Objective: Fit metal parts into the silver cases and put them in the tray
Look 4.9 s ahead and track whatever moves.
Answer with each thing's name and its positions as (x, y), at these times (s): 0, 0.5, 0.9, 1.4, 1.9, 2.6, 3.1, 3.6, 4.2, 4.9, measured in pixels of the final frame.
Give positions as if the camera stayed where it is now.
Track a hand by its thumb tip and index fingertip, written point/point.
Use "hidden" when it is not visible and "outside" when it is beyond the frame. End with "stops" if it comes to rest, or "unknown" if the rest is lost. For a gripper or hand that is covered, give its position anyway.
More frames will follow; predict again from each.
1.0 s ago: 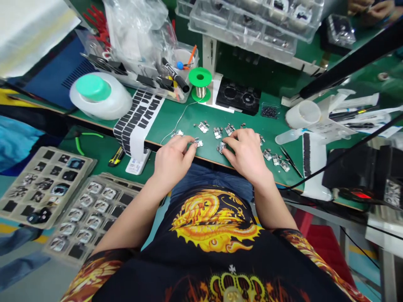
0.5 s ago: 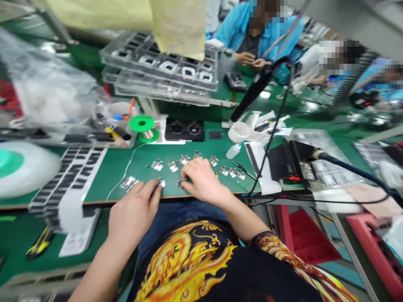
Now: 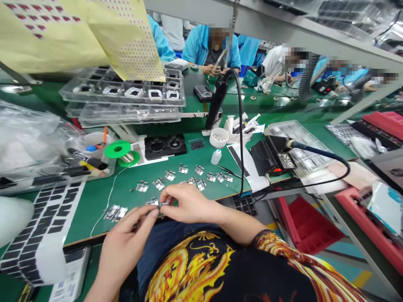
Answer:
small silver metal case: (162, 206) (152, 210) (149, 209) (145, 215) (145, 215) (141, 219) (144, 216) (151, 211) (159, 207) (158, 204)
left hand: (157, 213)/(156, 209) (153, 216)/(150, 214) (138, 211)/(144, 210) (148, 214)/(146, 215) (143, 213)/(143, 215) (140, 215)/(140, 214) (143, 213)/(142, 213) (145, 210)/(146, 213) (137, 235)/(133, 232) (160, 229)/(159, 238)
right hand: (163, 207)/(163, 206) (156, 208)/(155, 206) (158, 205)/(156, 204) (155, 209)/(154, 211) (152, 213)/(151, 218) (150, 219)/(144, 224) (152, 217)/(148, 223) (157, 208)/(156, 213) (166, 203)/(161, 204) (180, 186)/(175, 182)

